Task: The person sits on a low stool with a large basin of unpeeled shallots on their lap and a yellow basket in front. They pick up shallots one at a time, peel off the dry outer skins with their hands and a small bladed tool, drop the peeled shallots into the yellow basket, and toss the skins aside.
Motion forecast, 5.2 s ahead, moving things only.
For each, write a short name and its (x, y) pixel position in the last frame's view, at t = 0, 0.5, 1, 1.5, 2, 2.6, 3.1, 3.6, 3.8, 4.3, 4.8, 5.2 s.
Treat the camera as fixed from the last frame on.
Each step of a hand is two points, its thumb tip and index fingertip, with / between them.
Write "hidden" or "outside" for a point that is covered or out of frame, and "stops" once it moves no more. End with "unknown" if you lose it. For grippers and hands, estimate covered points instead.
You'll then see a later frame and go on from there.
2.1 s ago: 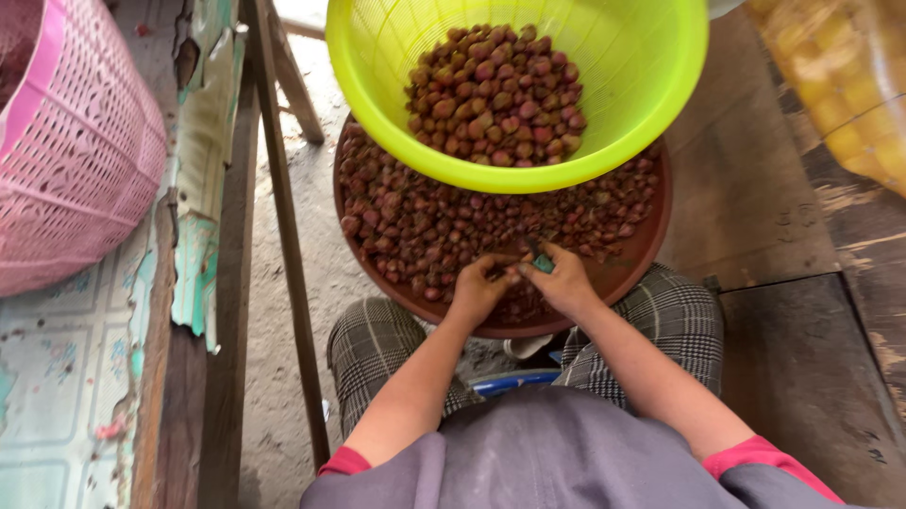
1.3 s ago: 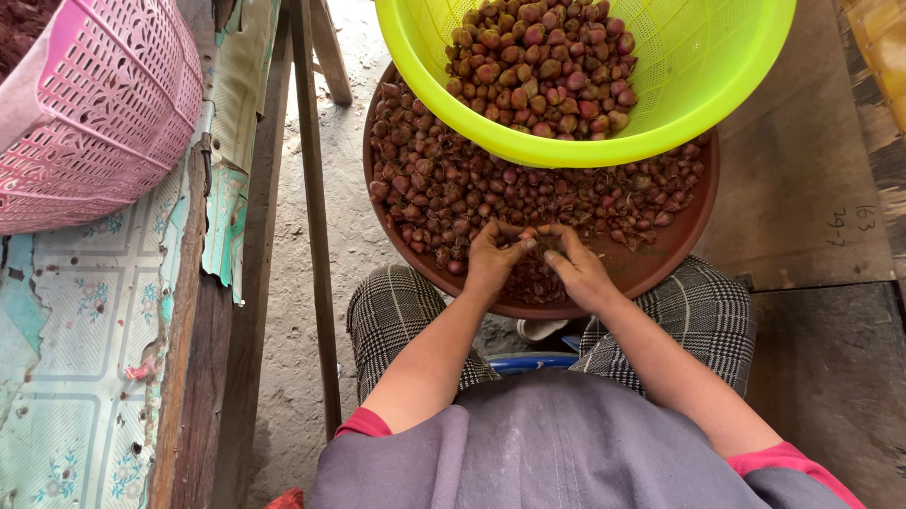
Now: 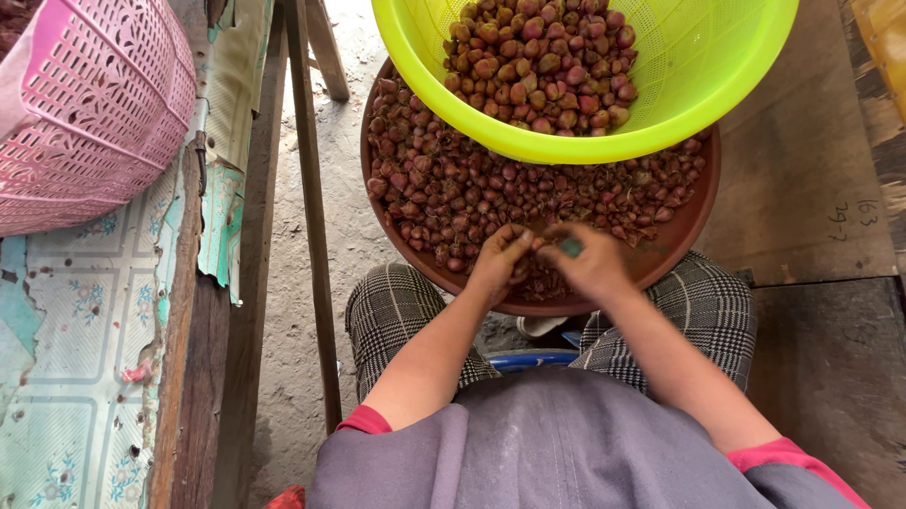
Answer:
small knife with teal handle: (568, 246) (604, 233) (573, 248) (611, 282) (646, 309) (739, 346) (676, 352) (661, 350) (662, 334) (633, 336) (655, 336) (643, 353)
small red shallot: hidden hidden (547, 246) (564, 277) hidden hidden hidden hidden hidden hidden hidden hidden
left hand: (527, 237)/(529, 239) (538, 251)/(535, 246) (543, 254)/(538, 247) (564, 281)/(564, 280) (586, 310)/(592, 309) unknown
right hand: (547, 250)/(556, 232) (575, 235)/(586, 213) (548, 240)/(557, 226) (589, 283)/(596, 263) (623, 313)/(623, 288) (730, 357)/(722, 322) (673, 358)/(652, 334) (632, 361)/(628, 328) (632, 340)/(629, 327) (637, 347)/(625, 322) (630, 339)/(628, 327) (636, 341)/(617, 314)

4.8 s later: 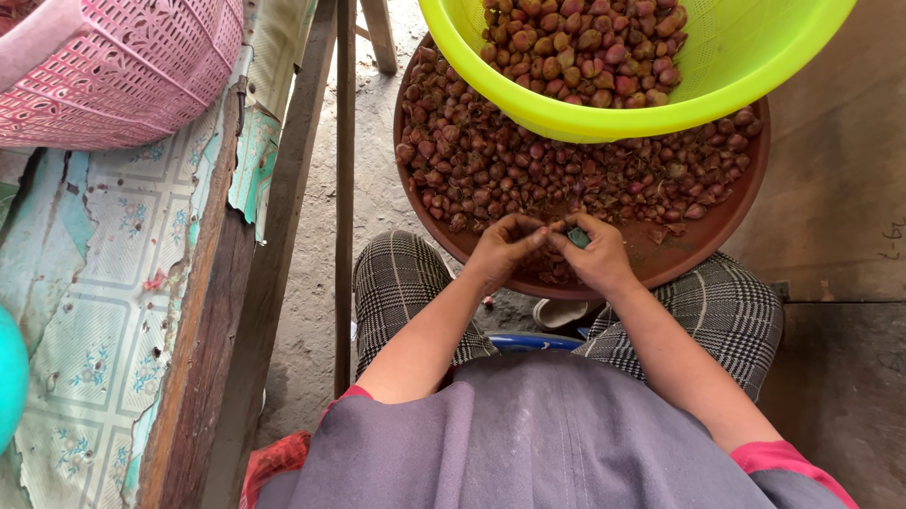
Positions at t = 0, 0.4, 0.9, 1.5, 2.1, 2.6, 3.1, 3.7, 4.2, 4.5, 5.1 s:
small knife with teal handle: (576, 236) (565, 254) (557, 251) (561, 247) (555, 250) (564, 244) (570, 224) (576, 201) (578, 209) (565, 214) hidden
small red shallot: (548, 229) (538, 227) (532, 223) (530, 220) (525, 217) (532, 219) (525, 222) hidden hidden hidden hidden
small red shallot: hidden hidden hidden hidden hidden hidden hidden hidden (559, 212) (539, 216) (517, 223)
left hand: (537, 235)/(539, 226) (534, 231)/(532, 220) (529, 226)/(524, 219) (523, 223)/(524, 208) (523, 222)/(516, 208) (529, 222)/(527, 208) (518, 220)/(518, 210) (515, 210)/(516, 207) (548, 223)/(549, 212) (539, 219)/(538, 214) (517, 224)/(516, 223)
right hand: (551, 235)/(554, 228) (558, 239)/(548, 218) (551, 237)/(542, 219) (555, 226)/(543, 208) (547, 229)/(538, 210) (560, 219)/(551, 203) (562, 223)/(554, 209) (564, 205)/(571, 186) (560, 208)/(562, 202) (542, 215)/(545, 199) (527, 228)/(529, 212)

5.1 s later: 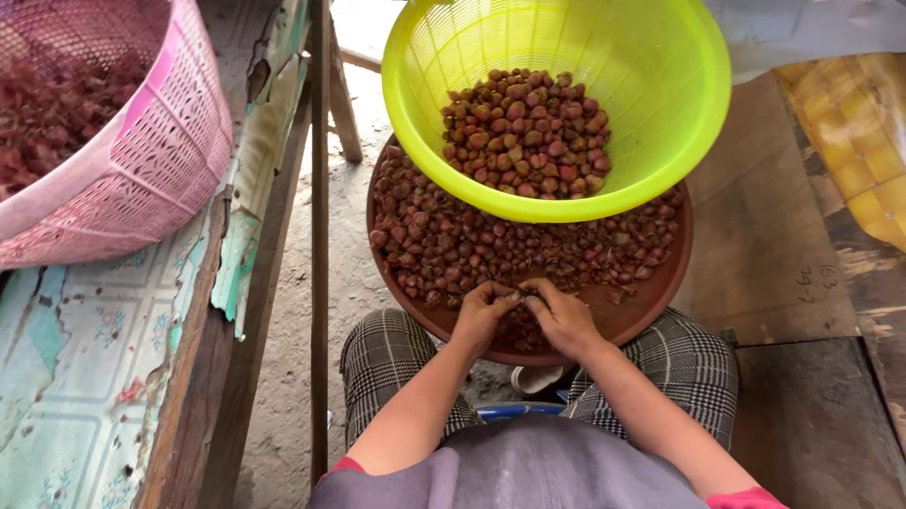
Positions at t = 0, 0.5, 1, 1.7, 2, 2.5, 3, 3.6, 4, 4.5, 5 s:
small knife with teal handle: hidden hidden (537, 312) (538, 309) (542, 301) (542, 293) (532, 297) (541, 297) (546, 297) (576, 280) (510, 307)
small red shallot: hidden hidden hidden hidden (521, 303) (513, 289) (516, 289) (522, 288) (524, 285) hidden hidden
left hand: (517, 295)/(515, 294) (516, 306)/(509, 306) (511, 306)/(509, 307) (507, 312)/(498, 306) (513, 318)/(507, 305) (506, 292)/(501, 288) (511, 291)/(506, 288) (520, 294)/(515, 289) (519, 289)/(515, 279) (498, 276)/(490, 265) (462, 294)/(466, 282)
right hand: (530, 298)/(528, 283) (528, 302)/(525, 296) (518, 314)/(526, 303) (528, 316)/(536, 300) (514, 306)/(519, 300) (533, 289)/(526, 272) (525, 298)/(525, 280) (529, 281)/(525, 277) (546, 276)/(533, 275) (559, 286)/(571, 274) (507, 316)/(503, 294)

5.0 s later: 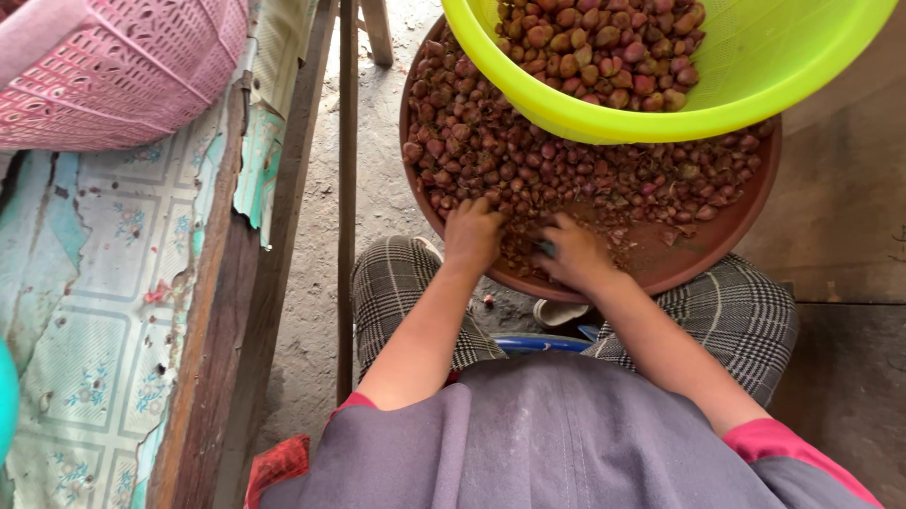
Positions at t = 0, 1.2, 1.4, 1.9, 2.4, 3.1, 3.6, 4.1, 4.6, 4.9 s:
small knife with teal handle: (546, 247) (565, 231) (565, 230) (585, 234) (589, 230) (550, 190) (549, 214) (546, 219) (551, 220) (554, 220)
small red shallot: hidden hidden hidden hidden hidden (528, 192) (528, 210) (527, 216) stops
left hand: (498, 230)/(503, 217) (550, 231)/(538, 223) (553, 235)/(543, 226) (552, 231)/(553, 222) (547, 225)/(546, 218) (509, 195)/(507, 190) (517, 214)/(519, 206) (516, 224)/(517, 220) stops
right hand: (542, 256)/(540, 233) (564, 237)/(558, 219) (565, 235)/(559, 220) (562, 231)/(568, 225) (568, 230)/(573, 220) (524, 193)/(534, 183) (523, 212)/(528, 205) (522, 214)/(527, 209) (525, 224)/(525, 213) (530, 221)/(530, 214)

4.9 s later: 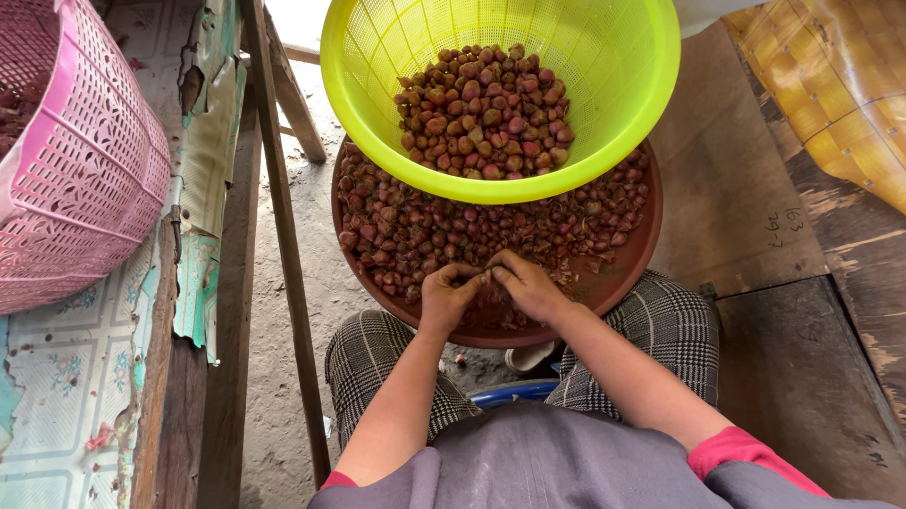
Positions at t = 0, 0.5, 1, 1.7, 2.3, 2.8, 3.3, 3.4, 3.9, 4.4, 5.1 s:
small knife with teal handle: (516, 264) (521, 264) (516, 273) (556, 271) (508, 308) (509, 300) (512, 294) (511, 298) hidden hidden (506, 313)
left hand: (483, 276)/(481, 272) (484, 280)/(483, 266) (487, 286)/(485, 279) (462, 239)/(449, 213) (453, 315)/(453, 298) (475, 297)/(474, 292) (486, 310)/(484, 302) (483, 308)/(476, 301) (477, 302)/(471, 301) (484, 307)/(478, 299) (473, 305)/(465, 290)
right hand: (494, 270)/(493, 263) (494, 274)/(499, 236) (494, 279)/(493, 257) (530, 267)/(530, 236) (485, 316)/(492, 287) (482, 310)/(490, 294) (489, 301)/(493, 298) (492, 299)/(492, 291) (488, 306)/(484, 295) (494, 297)/(488, 293) (497, 295)/(488, 282)

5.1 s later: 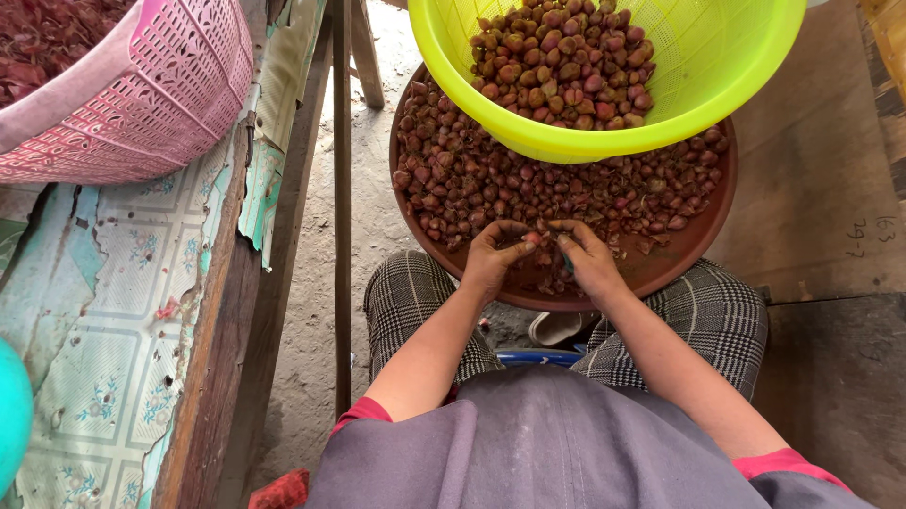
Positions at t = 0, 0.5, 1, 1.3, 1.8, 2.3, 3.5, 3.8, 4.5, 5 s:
small knife with teal handle: (565, 257) (570, 241) (554, 259) (556, 266) (556, 242) (546, 241) (553, 238) (550, 248) (553, 242) (555, 239)
left hand: (531, 243)/(525, 229) (533, 249)/(523, 231) (526, 250)/(515, 234) (522, 246)/(512, 231) (489, 233)/(494, 220) (517, 231)/(517, 225) (531, 256)/(521, 232) (525, 238)/(517, 226) (526, 241)/(516, 234) (529, 238)/(534, 238)
right hand: (559, 236)/(550, 223) (552, 242)/(559, 220) (549, 238)/(537, 232) (546, 245)/(533, 234) (537, 241)/(543, 223) (521, 245)/(526, 230) (528, 238)/(531, 234) (544, 229)/(537, 212) (534, 230)/(535, 224) (536, 240)/(543, 231)

